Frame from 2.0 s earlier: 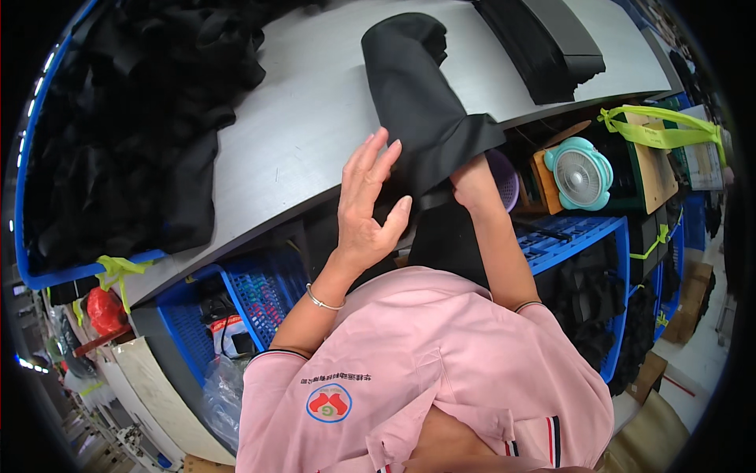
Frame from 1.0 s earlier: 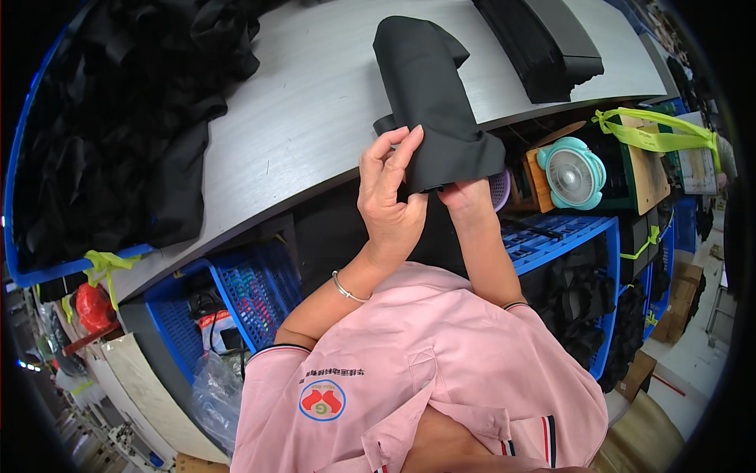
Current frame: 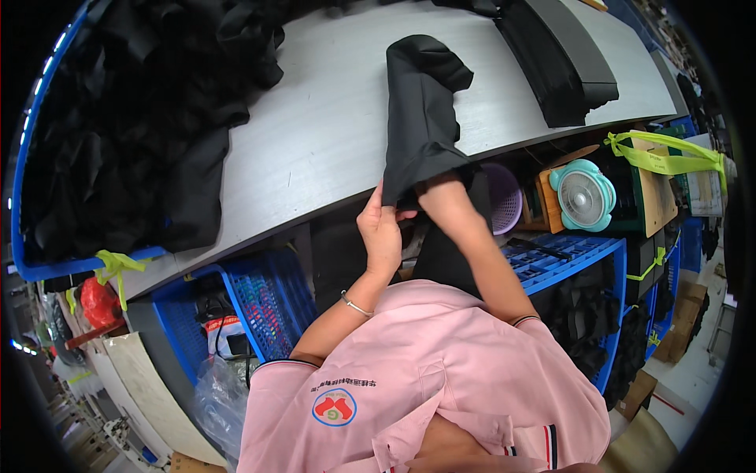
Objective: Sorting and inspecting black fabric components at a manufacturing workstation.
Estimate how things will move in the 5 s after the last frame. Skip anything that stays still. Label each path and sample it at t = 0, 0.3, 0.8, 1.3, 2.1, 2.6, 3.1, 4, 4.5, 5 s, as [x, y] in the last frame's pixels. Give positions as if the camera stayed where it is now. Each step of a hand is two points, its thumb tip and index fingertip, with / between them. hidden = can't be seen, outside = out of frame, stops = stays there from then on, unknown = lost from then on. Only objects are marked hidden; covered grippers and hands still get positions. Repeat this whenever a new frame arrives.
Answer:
black fabric pouch with loop: [422, 118] [419, 113] [421, 119] [396, 179] [415, 216] [412, 221] [413, 203] [407, 185] [405, 184] [427, 207]
left hand: [391, 196]/[392, 174] [405, 200]/[410, 190] [422, 208]/[429, 208] [379, 192]/[393, 186] [387, 203]/[392, 197] [391, 210]/[391, 196] [400, 211]/[403, 201] [370, 176]/[356, 152] [424, 176]/[420, 142] [444, 204]/[455, 161]
right hand: [418, 183]/[412, 170] [396, 204]/[395, 180] [397, 188]/[397, 174] [397, 254]/[397, 243] [437, 211]/[434, 204] [437, 195]/[440, 195] [436, 172]/[454, 177] [438, 202]/[432, 202] [439, 215]/[444, 190] [469, 260]/[461, 242]

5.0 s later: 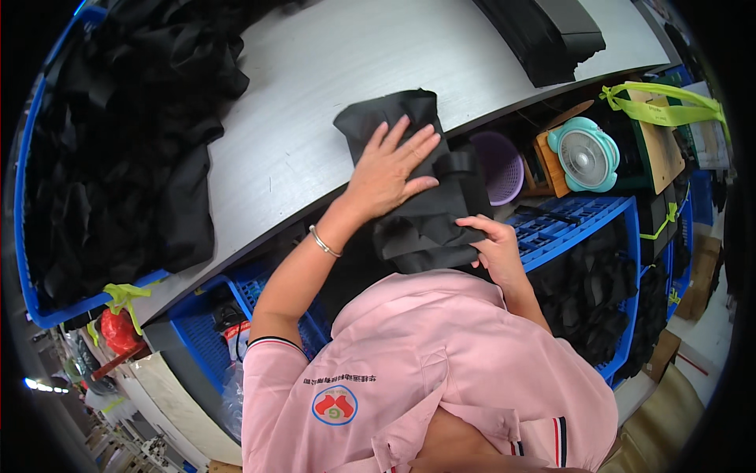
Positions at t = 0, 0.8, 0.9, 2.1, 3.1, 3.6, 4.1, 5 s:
black fabric pouch with loop: [187, 219] [187, 219] [187, 219] hidden [196, 190] [317, 97] [338, 93] [355, 97]
left hand: [434, 184]/[438, 138] [374, 107]/[369, 88] [380, 112]/[378, 92] [354, 165]/[354, 157] [216, 222]/[202, 215] [309, 143]/[313, 138] [378, 144]/[369, 134] [328, 121]/[323, 106]
right hand: [467, 239]/[457, 222] [463, 223]/[462, 206] [462, 228]/[460, 213] [608, 302]/[607, 298] [606, 447]/[606, 470] [610, 446]/[624, 461] [613, 210]/[652, 194] [376, 114]/[376, 106]

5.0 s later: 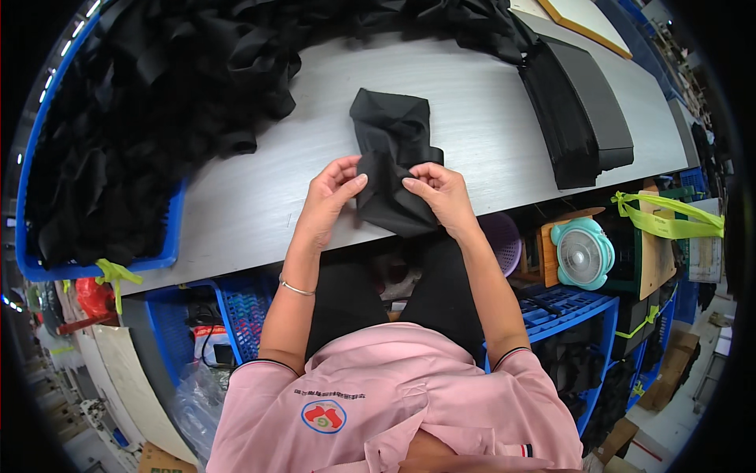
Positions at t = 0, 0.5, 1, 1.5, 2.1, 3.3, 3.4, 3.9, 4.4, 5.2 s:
black fabric pouch with loop: [393, 160] [393, 158] [405, 152] [395, 148] [395, 148] [392, 142] [398, 132] [427, 141] [410, 162] [434, 190]
dark gray rectangular insert panel: [595, 95] [595, 95] [595, 95] [595, 95] [517, 163] [425, 256] [425, 250] hidden hidden hidden
left hand: [363, 178]/[361, 158] [392, 196]/[390, 182] [379, 191]/[366, 190] [359, 194]/[343, 177] [434, 246]/[447, 236] [366, 197]/[368, 180] [360, 192]/[369, 171] [424, 260]/[447, 249] [411, 288]/[438, 269] [396, 267]/[421, 238]
right hand: [407, 183]/[409, 174] [407, 213]/[408, 201] [454, 186]/[458, 176] [528, 143]/[548, 126] [508, 214]/[515, 216] [449, 285]/[450, 261] [448, 279]/[450, 253] [433, 238]/[436, 228] [424, 224]/[421, 209] [448, 220]/[434, 203]

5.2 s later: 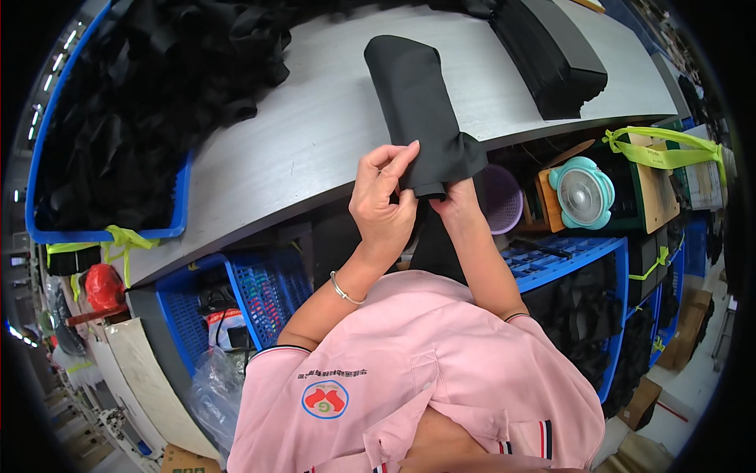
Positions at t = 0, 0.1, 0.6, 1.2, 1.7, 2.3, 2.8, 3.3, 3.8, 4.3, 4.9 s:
black fabric pouch with loop: [422, 116] [422, 118] [424, 118] [420, 119] [434, 103] [409, 112] [429, 108] [389, 101] [395, 94] stops
left hand: [397, 185]/[414, 144] [399, 185]/[415, 145] [407, 186]/[416, 148] [407, 190]/[418, 154] [419, 192]/[420, 154] [383, 188]/[387, 169] [420, 175]/[424, 177] [410, 171]/[418, 172] [385, 150]/[375, 148] [394, 135]/[396, 109] [445, 125]/[440, 125]
right hand: [440, 142]/[425, 132] [441, 144]/[426, 133] [449, 142]/[428, 131] [441, 143]/[423, 140] [445, 147]/[434, 131] [420, 161]/[416, 141] [418, 160]/[415, 145] [389, 145]/[379, 137] [384, 152]/[388, 149] [392, 155]/[396, 147] [397, 153]/[395, 138]

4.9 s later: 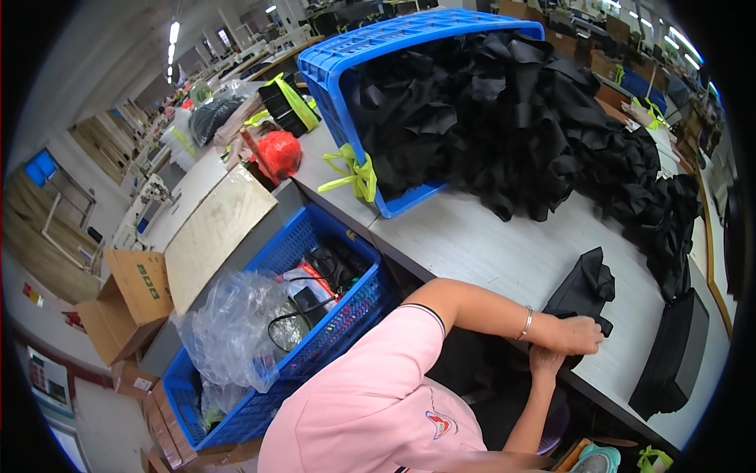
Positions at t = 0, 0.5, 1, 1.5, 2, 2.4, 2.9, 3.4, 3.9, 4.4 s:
black fabric pouch with loop: [580, 302] [578, 303] [545, 322] [537, 373] [541, 368] [541, 375] [540, 371] [534, 364] [531, 367] [524, 357]
left hand: [582, 352]/[579, 349] [584, 365]/[584, 363] [531, 325]/[539, 323] [527, 358]/[540, 353] [520, 351]/[529, 363] [526, 365]/[525, 365] [530, 348]/[542, 342] [524, 345]/[531, 346] [526, 345]/[532, 348] [513, 336]/[512, 342]
right hand: [537, 337]/[546, 326] [528, 340]/[543, 324] [505, 369]/[508, 354] [548, 380]/[554, 375] [552, 387]/[555, 373] [557, 385]/[571, 378] [560, 385]/[576, 378] [560, 382]/[568, 368] [561, 379]/[558, 370] [547, 374]/[555, 362]

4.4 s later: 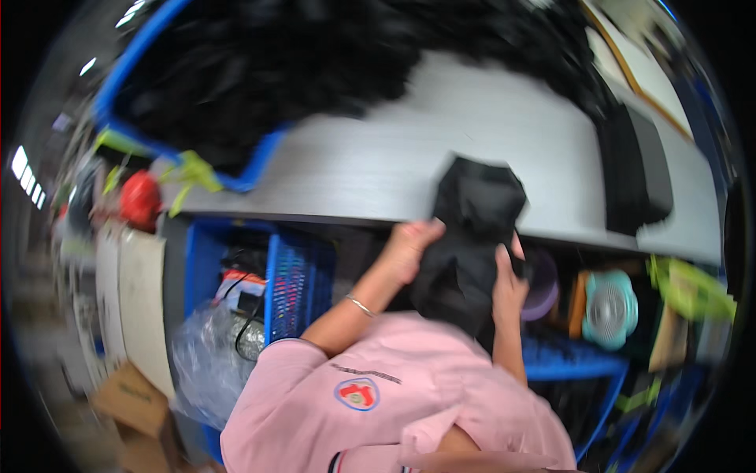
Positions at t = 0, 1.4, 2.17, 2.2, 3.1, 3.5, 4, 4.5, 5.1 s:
black fabric pouch with loop: [469, 242] [502, 266] [485, 261] [480, 260] [491, 247] [471, 248] [474, 245] [488, 193] [484, 200]
left hand: [444, 227]/[446, 234] [468, 245]/[479, 225] [449, 255]/[472, 240] [443, 254]/[467, 238] [471, 243]/[468, 237] [459, 235]/[461, 233] [459, 224]/[465, 224] [477, 194]/[470, 172] [481, 202]/[502, 182]
right hand: [503, 248]/[506, 231] [547, 234]/[537, 223] [524, 282]/[519, 267] [519, 278]/[516, 269] [511, 235]/[516, 239] [571, 228]/[566, 228] [505, 248]/[497, 242] [531, 209]/[528, 203] [493, 251]/[485, 239]

